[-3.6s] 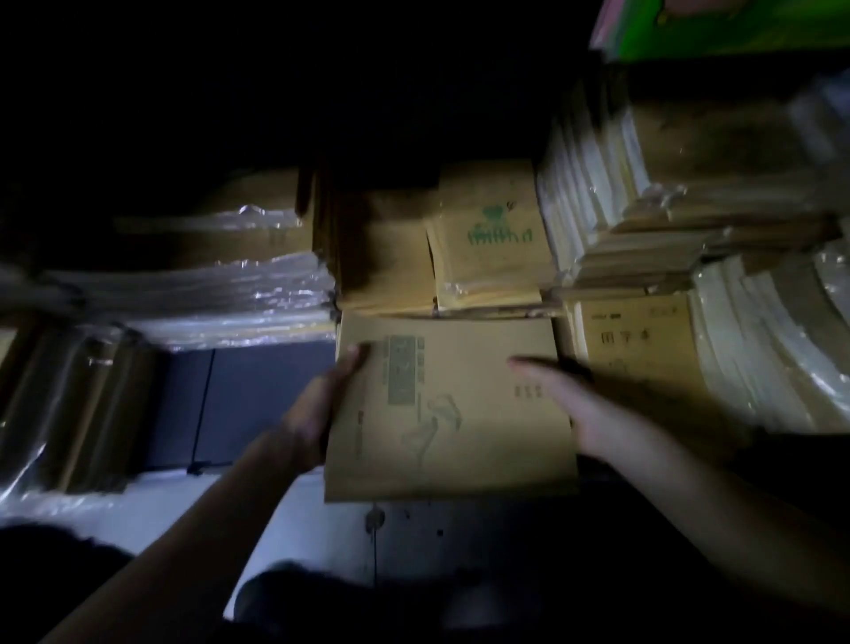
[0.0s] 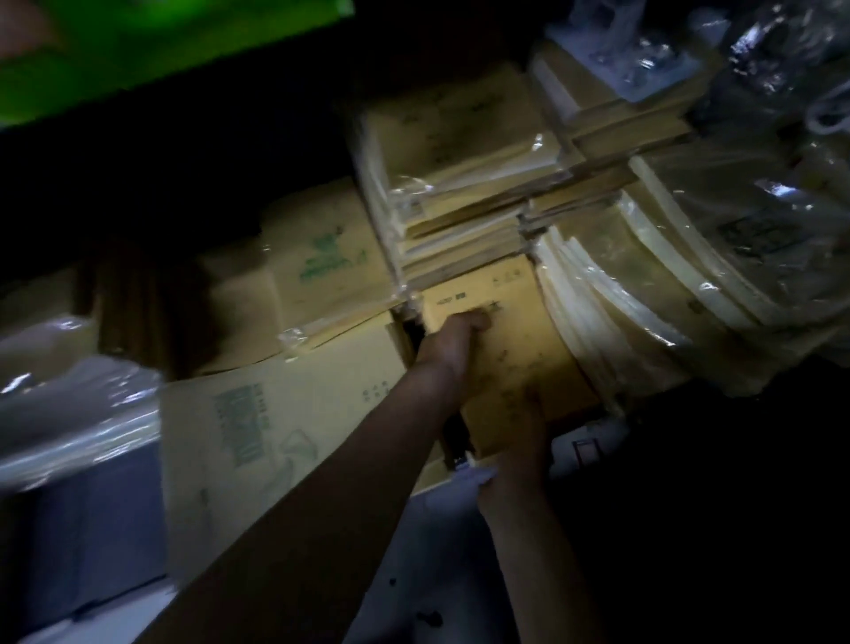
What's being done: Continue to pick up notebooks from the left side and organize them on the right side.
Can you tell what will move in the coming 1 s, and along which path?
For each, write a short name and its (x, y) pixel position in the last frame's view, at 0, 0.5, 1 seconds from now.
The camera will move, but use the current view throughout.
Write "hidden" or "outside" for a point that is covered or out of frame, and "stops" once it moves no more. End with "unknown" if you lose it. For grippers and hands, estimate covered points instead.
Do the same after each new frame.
stack of large tan notebooks with green print: (292, 445) (336, 422) (365, 412)

